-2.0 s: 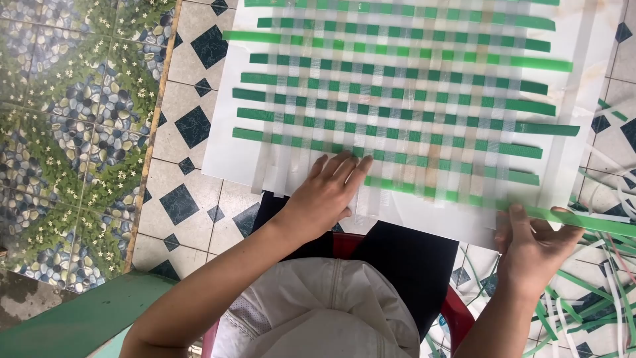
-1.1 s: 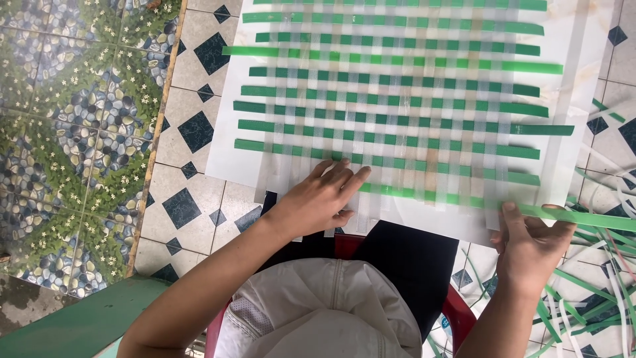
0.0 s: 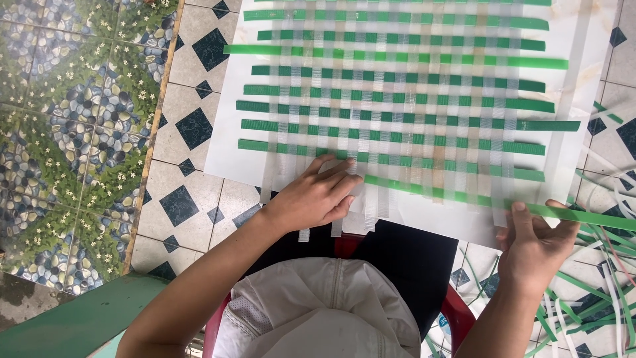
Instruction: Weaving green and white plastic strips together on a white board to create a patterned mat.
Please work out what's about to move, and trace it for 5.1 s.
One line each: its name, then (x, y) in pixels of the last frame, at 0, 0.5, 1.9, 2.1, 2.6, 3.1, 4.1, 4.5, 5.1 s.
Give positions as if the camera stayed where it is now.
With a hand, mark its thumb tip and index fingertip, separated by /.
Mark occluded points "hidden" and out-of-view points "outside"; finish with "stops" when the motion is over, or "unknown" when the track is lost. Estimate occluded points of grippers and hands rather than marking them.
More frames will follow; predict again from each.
left hand: (350, 195)/(356, 182) (362, 213)/(357, 175) (340, 186)/(359, 170) (352, 184)/(361, 170) (486, 181)/(482, 174) (466, 174)/(475, 184) (439, 190)/(475, 184) (437, 192)/(474, 185) (444, 188)/(477, 187)
right hand: (521, 205)/(546, 208) (512, 202)/(536, 208) (522, 203)/(517, 202) (521, 203)/(530, 208) (521, 207)/(530, 207) (515, 209)/(515, 213) stops

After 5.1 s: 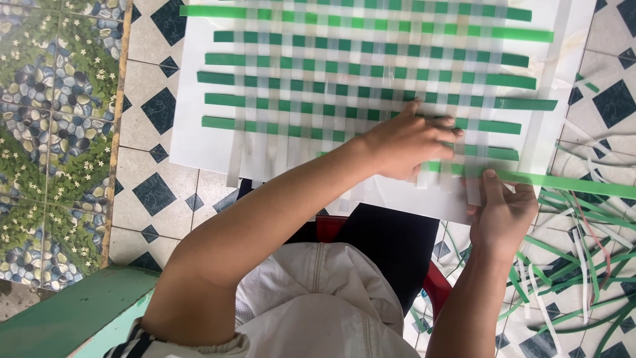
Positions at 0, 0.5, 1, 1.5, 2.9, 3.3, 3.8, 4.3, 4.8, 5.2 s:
bright green plastic strip: (479, 173) (467, 170) (452, 169) stops
left hand: (420, 163)/(453, 161) (304, 119)/(333, 107) (296, 171)/(306, 154) (300, 174)/(309, 157) (312, 171)/(308, 150) (317, 177)/(309, 149) (314, 181)/(307, 151) (315, 179)/(310, 154) (311, 183)/(316, 147) (309, 181)/(306, 151)
right hand: (490, 170)/(492, 180) (488, 169)/(496, 191) (494, 172)/(502, 193) (505, 176)/(507, 191) (498, 172)/(503, 193) (499, 172)/(505, 194) (495, 171)/(507, 166) (502, 172)/(502, 173) (513, 174)/(513, 171) (502, 169)/(503, 172)

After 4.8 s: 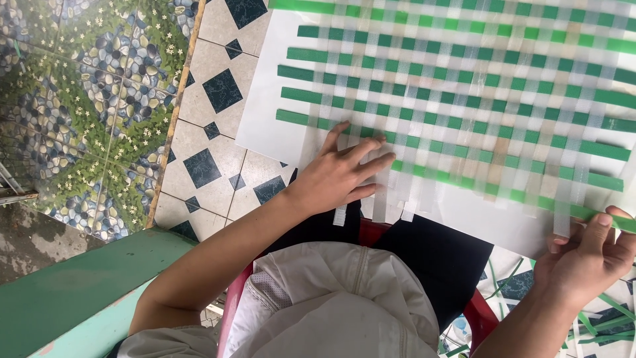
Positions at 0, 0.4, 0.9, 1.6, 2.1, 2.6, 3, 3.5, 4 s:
bright green plastic strip: (535, 200) (532, 198) (534, 200) (529, 200) (527, 200) (522, 199) stops
left hand: (376, 189)/(391, 154) (374, 186)/(379, 157) (374, 184)/(385, 154) (350, 161)/(370, 144) (360, 168)/(361, 149) (359, 172)/(368, 151) (351, 160)/(370, 149) (363, 172)/(358, 146) (351, 173)/(359, 153)
right hand: (606, 217)/(606, 214) (594, 210)/(593, 213) (591, 211)/(585, 237) (607, 216)/(611, 213) (603, 217)/(606, 210) (596, 215)/(594, 220) (601, 217)/(591, 233) (593, 210)/(602, 213) (607, 216)/(610, 212)

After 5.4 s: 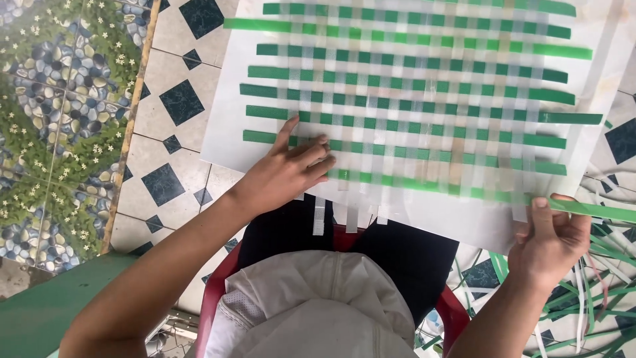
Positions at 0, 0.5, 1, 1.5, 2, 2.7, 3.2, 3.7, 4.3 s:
bright green plastic strip: (479, 194) (468, 186) (463, 186) (460, 190) (459, 193) (460, 192) (459, 188) (453, 186) (447, 186)
left hand: (324, 175)/(327, 159) (320, 175)/(330, 155) (314, 183)/(315, 154) (297, 206)/(309, 152) (300, 206)/(308, 158) (298, 159)/(304, 161) (307, 165)/(306, 159) (304, 201)/(303, 143) (300, 191)/(297, 151)
right hand: (541, 199)/(556, 199) (540, 196)/(550, 211) (537, 196)/(539, 196) (545, 207)/(541, 196) (552, 215)/(539, 225) (551, 218)/(535, 224) (539, 200)/(530, 199) (536, 199)/(521, 200) (529, 200)/(513, 205)

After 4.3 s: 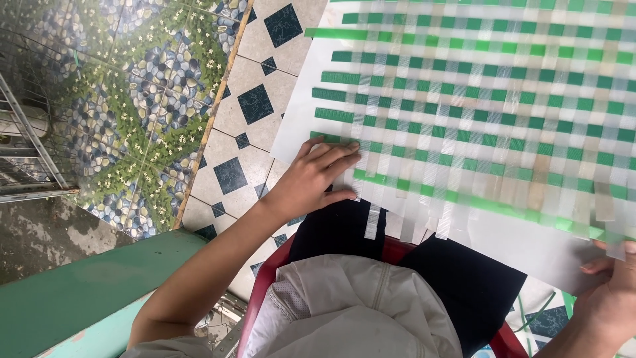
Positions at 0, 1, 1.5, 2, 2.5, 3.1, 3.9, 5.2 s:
left hand: (358, 195)/(360, 157) (351, 165)/(358, 159) (330, 161)/(356, 155) (335, 157)/(359, 151) (347, 157)/(353, 152) (351, 164)/(352, 164) (348, 170)/(348, 164) (354, 176)/(360, 154)
right hand: (625, 243)/(601, 245) (632, 252)/(618, 252) outside/(625, 255) outside/(624, 252) outside/(626, 256) outside/(626, 250) (634, 249)/(619, 248) outside/(621, 261)

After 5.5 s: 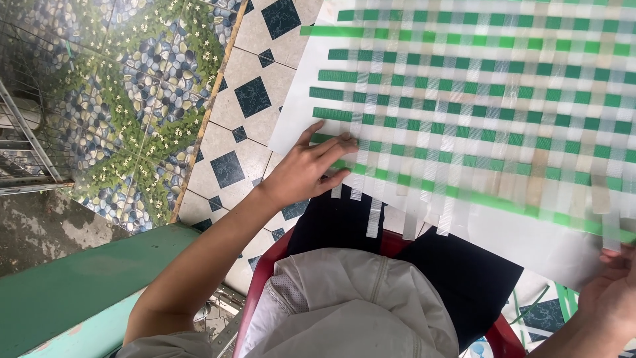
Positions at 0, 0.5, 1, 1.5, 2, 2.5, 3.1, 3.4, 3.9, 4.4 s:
bright green plastic strip: (502, 204) (494, 201) (492, 201) (488, 200) (483, 196) (467, 192) (464, 191) stops
left hand: (348, 170)/(355, 149) (341, 160)/(356, 150) (376, 175)/(371, 139) (368, 167)/(384, 143) (376, 164)/(390, 145) (360, 154)/(381, 133) (496, 204)/(535, 165) (496, 202)/(533, 171) (486, 196)/(537, 176) (486, 198)/(536, 179)
right hand: (625, 250)/(618, 251) outside outside outside outside (611, 238)/(624, 235) (611, 233)/(628, 229) (613, 229)/(631, 230) (629, 231)/outside (620, 242)/outside

